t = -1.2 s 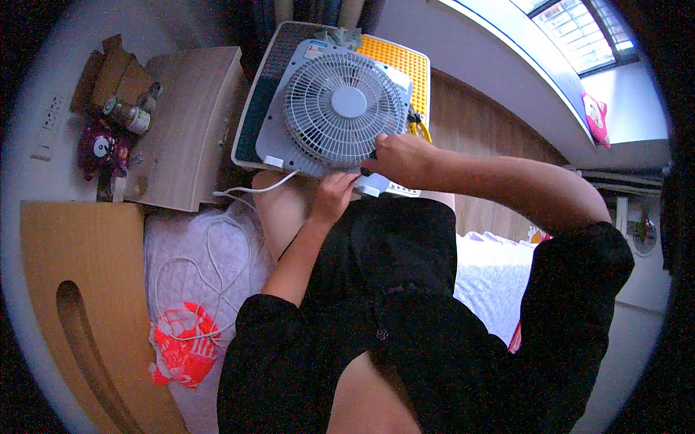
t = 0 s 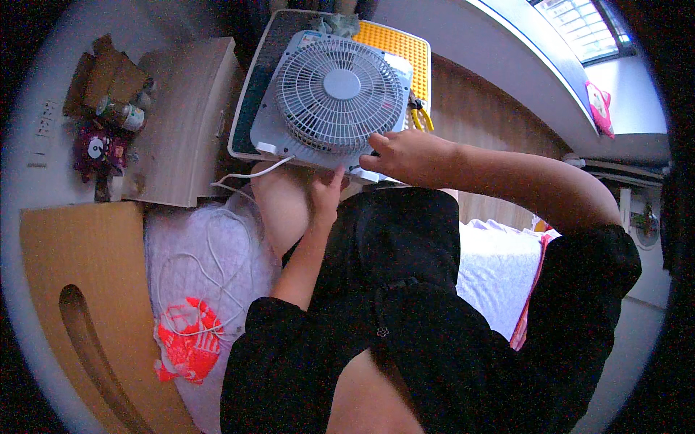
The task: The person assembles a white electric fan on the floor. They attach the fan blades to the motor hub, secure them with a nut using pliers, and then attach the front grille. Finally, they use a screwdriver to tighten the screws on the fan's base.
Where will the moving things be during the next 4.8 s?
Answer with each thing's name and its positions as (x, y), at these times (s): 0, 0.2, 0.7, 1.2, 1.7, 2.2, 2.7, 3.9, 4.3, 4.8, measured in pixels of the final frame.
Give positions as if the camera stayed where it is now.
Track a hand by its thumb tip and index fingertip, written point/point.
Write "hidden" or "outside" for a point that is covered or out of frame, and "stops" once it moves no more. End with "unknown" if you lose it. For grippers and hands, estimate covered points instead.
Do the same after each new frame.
black and orange screwdriver: (369, 163) (376, 158) (371, 165) (371, 169) (378, 131) (415, 141) (422, 146) (390, 175) (399, 202) (404, 204)
small metal screw: hidden hidden hidden hidden hidden hidden hidden (242, 139) (305, 160) (312, 165)
left hand: (343, 169)/(338, 167) (345, 168)/(339, 164) (349, 167)/(339, 159) (349, 167)/(334, 160) (360, 166)/(354, 167) (157, 160)/(154, 156) (151, 147)/(143, 149) (233, 141)/(242, 136) (290, 153)/(297, 152) (296, 160)/(306, 157)
right hand: (390, 173)/(374, 158) (377, 170)/(383, 146) (394, 174)/(383, 161) (387, 182)/(385, 162) (404, 142)/(398, 119) (446, 154)/(442, 137) (454, 160)/(450, 147) (423, 196)/(419, 175) (430, 237)/(436, 203) (435, 240)/(442, 207)

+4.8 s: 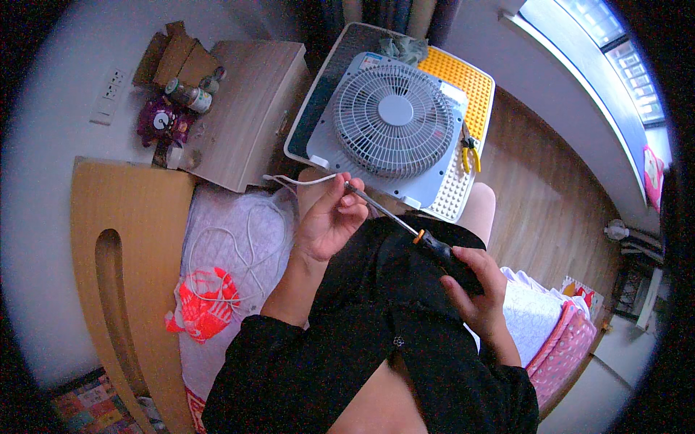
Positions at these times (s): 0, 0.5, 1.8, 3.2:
black and orange screwdriver: (421, 239) (416, 241) (385, 163) (510, 210)
left hand: (333, 176)/(342, 176) (328, 184)/(341, 180) (336, 192)/(338, 186) (325, 167)/(335, 174)
right hand: (443, 280)/(456, 250) (438, 282)/(453, 252) (416, 185)/(413, 155) (527, 238)/(526, 224)

